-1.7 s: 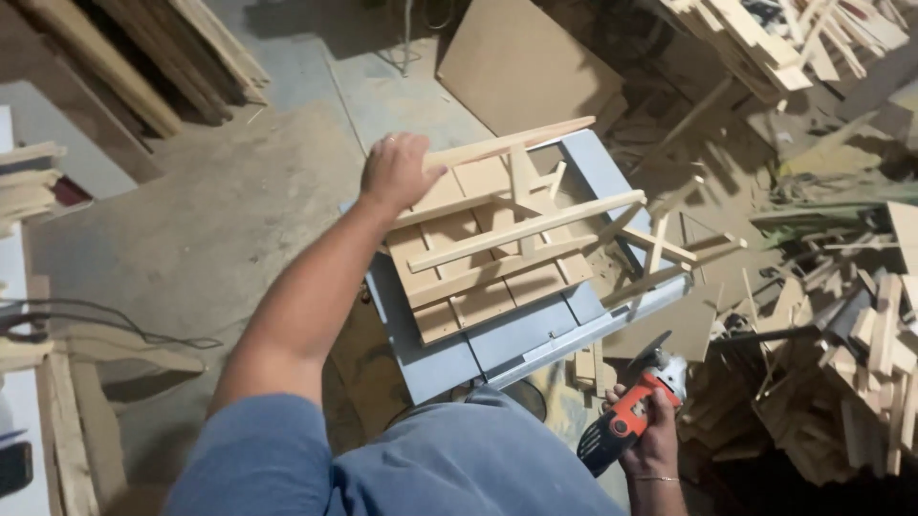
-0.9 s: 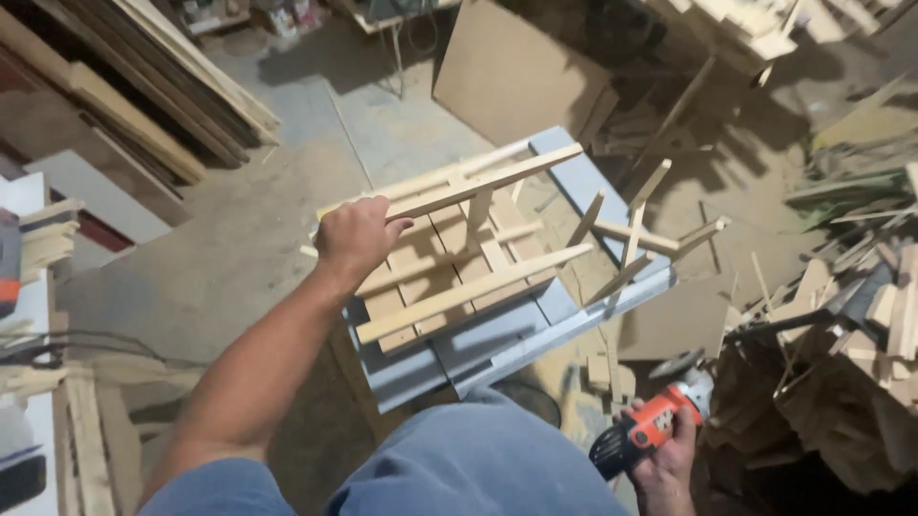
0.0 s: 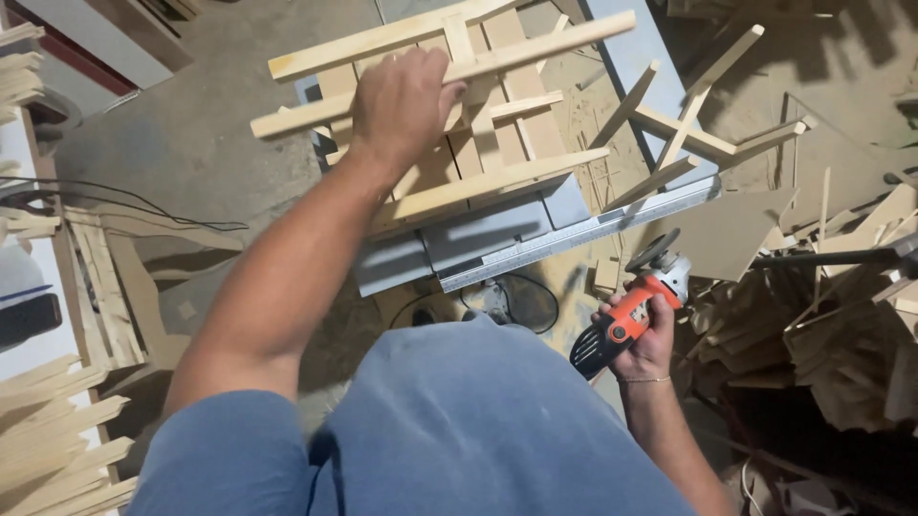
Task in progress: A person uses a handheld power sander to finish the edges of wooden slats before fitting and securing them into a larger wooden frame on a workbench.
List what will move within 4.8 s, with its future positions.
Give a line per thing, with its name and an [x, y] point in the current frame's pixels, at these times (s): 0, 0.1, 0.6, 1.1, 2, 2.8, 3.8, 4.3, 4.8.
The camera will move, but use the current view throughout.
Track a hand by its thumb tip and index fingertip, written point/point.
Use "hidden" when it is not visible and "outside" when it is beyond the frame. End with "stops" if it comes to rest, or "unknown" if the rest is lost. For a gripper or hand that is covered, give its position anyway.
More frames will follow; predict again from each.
orange and black angle grinder: [634, 308] [635, 312] [632, 312] [603, 279] [513, 232] [522, 229] [522, 228] [518, 229] [542, 223]
wooden four-legged frame with cross brace: [468, 109] [468, 101] [470, 111] [481, 109] [488, 114] stops
left hand: [466, 87]/[436, 83] [465, 78]/[438, 59] [473, 111]/[479, 118] [522, 158]/[495, 142] [506, 132]/[498, 107] stops
right hand: [659, 294]/[629, 289] [659, 297]/[631, 290] [652, 300]/[629, 295] [588, 282]/[609, 260] [499, 250]/[524, 212] [507, 245]/[539, 211] [509, 244]/[534, 208] [502, 243]/[535, 211] [519, 228]/[560, 206]

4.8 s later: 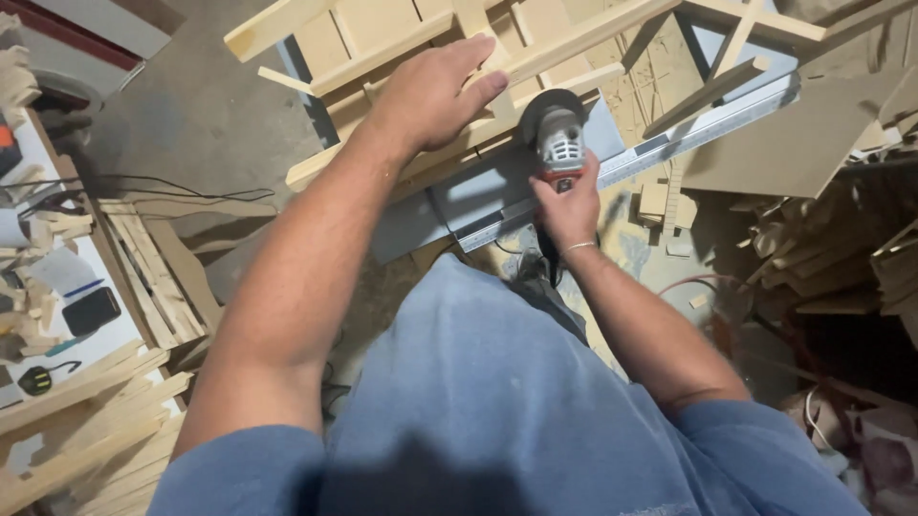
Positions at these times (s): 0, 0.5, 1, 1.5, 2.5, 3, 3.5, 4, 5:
orange and black angle grinder: [561, 172] [572, 167] [469, 220] [543, 180] [518, 188] [519, 190] [617, 154] [545, 181] [638, 273]
wooden four-legged frame with cross brace: [478, 46] [478, 48] [476, 51] [456, 76] [450, 84] [459, 85] [480, 60] [503, 46] [459, 49]
left hand: [502, 75]/[489, 39] [501, 83]/[487, 60] [503, 77]/[487, 39] [508, 78]/[489, 73] [502, 79]/[493, 56] [499, 77]/[488, 40] [501, 76]/[487, 34] [501, 83]/[489, 42] outside
right hand: [534, 183]/[581, 149] [540, 177]/[575, 156] [453, 233]/[477, 188] [519, 185]/[564, 160] [503, 208]/[538, 161] [502, 209]/[539, 168] [586, 164]/[643, 132] [524, 200]/[560, 154] [610, 275]/[649, 257]

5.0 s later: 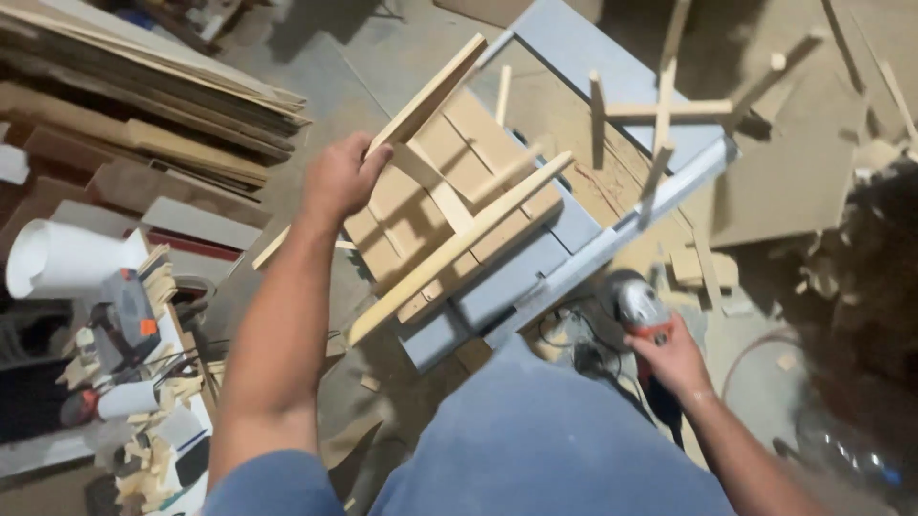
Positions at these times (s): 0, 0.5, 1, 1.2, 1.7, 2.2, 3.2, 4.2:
orange and black angle grinder: [650, 333] [664, 342] [620, 316] [600, 308] [597, 325] [612, 327] [341, 315] [363, 274]
wooden four-legged frame with cross brace: [433, 193] [423, 184] [421, 186] [409, 189] [412, 166] [424, 173] [345, 216] [328, 225]
left hand: [389, 149]/[374, 156] [385, 140]/[375, 152] [434, 222]/[427, 210] [420, 201]/[402, 199] [374, 120]/[362, 119] [345, 148]/[343, 157] [289, 303]/[326, 283] [324, 302]/[325, 296]
right hand: [620, 340]/[659, 316] [640, 346]/[670, 332] [591, 334]/[626, 306] [575, 324]/[608, 291] [574, 341]/[600, 311] [590, 340]/[616, 314] [347, 343]/[333, 287] [356, 309]/[364, 244]

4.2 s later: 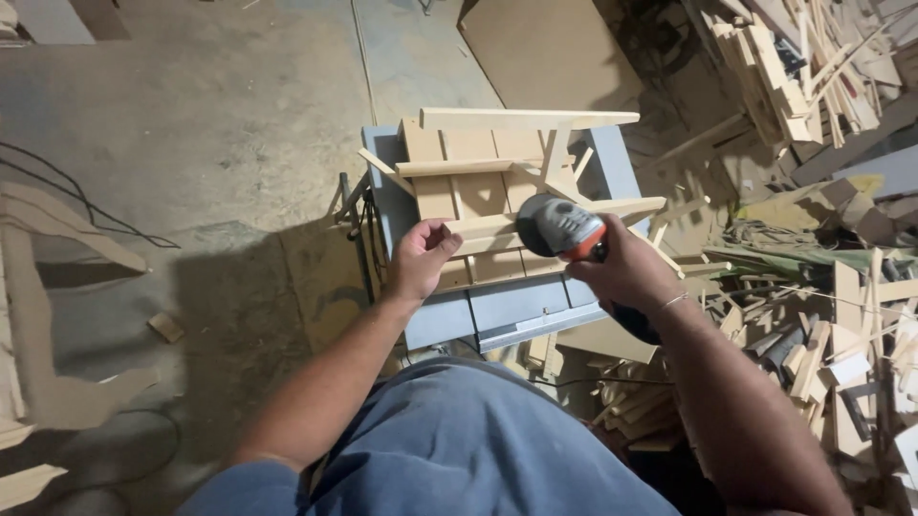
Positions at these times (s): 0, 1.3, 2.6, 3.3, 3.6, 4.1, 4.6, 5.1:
orange and black angle grinder: [588, 247] [548, 229] [730, 207] [601, 214] [544, 227] [600, 226] [693, 206] [758, 187]
wooden four-legged frame with cross brace: [548, 179] [558, 177] [566, 179] [563, 181] [567, 184] [558, 179] stops
left hand: [461, 237]/[452, 230] [478, 245]/[463, 233] [461, 225]/[454, 225] [405, 226]/[448, 229] [401, 229]/[460, 219] [454, 223]/[448, 224] [453, 222]/[449, 222] [440, 225]/[446, 223]
right hand: [568, 272]/[589, 221] [537, 274]/[533, 206] [721, 224]/[728, 205] [593, 256]/[588, 191] [540, 272]/[523, 199] [596, 270]/[588, 209] [673, 245]/[683, 207] [738, 199]/[765, 189]

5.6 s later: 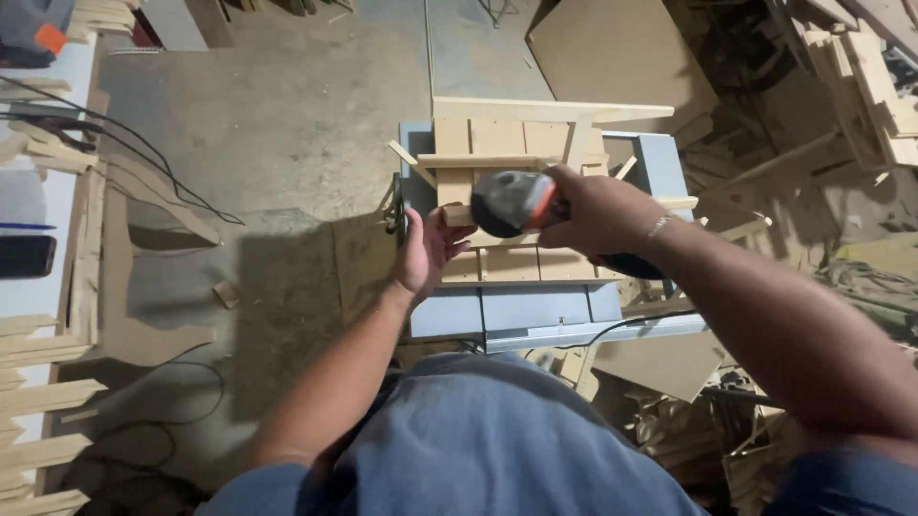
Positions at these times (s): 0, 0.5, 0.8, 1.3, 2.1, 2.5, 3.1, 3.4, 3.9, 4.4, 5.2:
orange and black angle grinder: [551, 211] [552, 218] [625, 220] [754, 207] [520, 220] [559, 222] [701, 214] [777, 196] [593, 203] [554, 210] [805, 200]
left hand: [400, 211]/[457, 204] [448, 211]/[459, 207] [456, 212]/[456, 205] [455, 214]/[460, 209] [399, 208]/[463, 197] [450, 210]/[459, 202] [456, 208]/[457, 201] [457, 212]/[460, 206] [404, 206]/[462, 196] [450, 213]/[452, 204] [453, 213]/[453, 207]
right hand: [537, 247]/[540, 180] [545, 255]/[541, 193] [609, 261]/[618, 202] [736, 223]/[753, 201] [512, 251]/[514, 187] [551, 263]/[551, 199] [680, 252]/[698, 210] [756, 212]/[775, 205] [585, 250]/[591, 183] [545, 242]/[548, 192] [784, 211]/[805, 200]

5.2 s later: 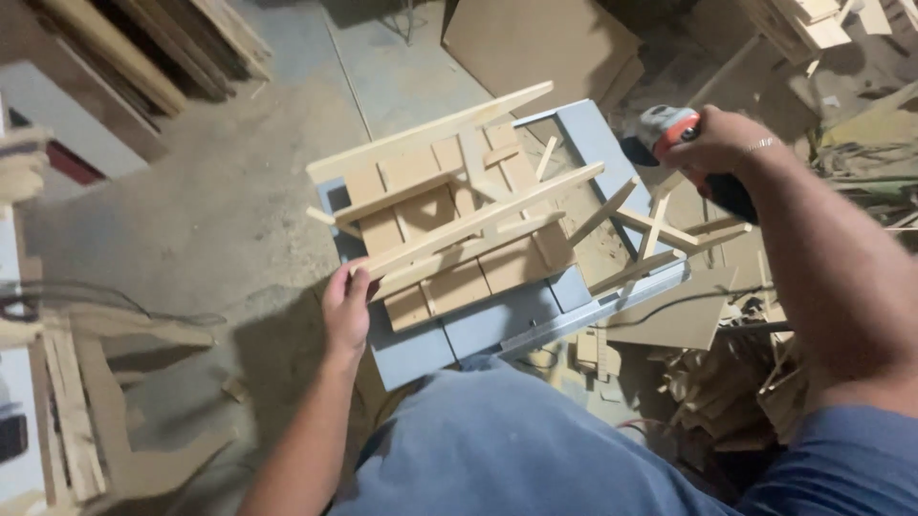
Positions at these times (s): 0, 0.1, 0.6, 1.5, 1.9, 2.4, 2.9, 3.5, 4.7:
orange and black angle grinder: [683, 148] [721, 160] [642, 296] [645, 251] [581, 219] [375, 280] [489, 233] [665, 180] [502, 226]
wooden four-legged frame with cross brace: [478, 188] [485, 181] [488, 186] [481, 192] [463, 199] [443, 204] [464, 197] stops
left hand: [362, 270]/[364, 262] [367, 274]/[351, 255] [460, 246]/[436, 231] [334, 272]/[332, 265] [332, 273]/[346, 258] [279, 278]/[345, 254] [347, 262]/[341, 256] [341, 262]/[340, 255] [338, 255]/[348, 246]
right hand: [665, 167]/[686, 146] [698, 175]/[723, 156] [635, 287]/[636, 282] [619, 262]/[654, 225] [564, 242]/[589, 192] [372, 313]/[364, 244] [475, 271]/[488, 208] [635, 202]/[673, 156] [487, 265]/[493, 202]

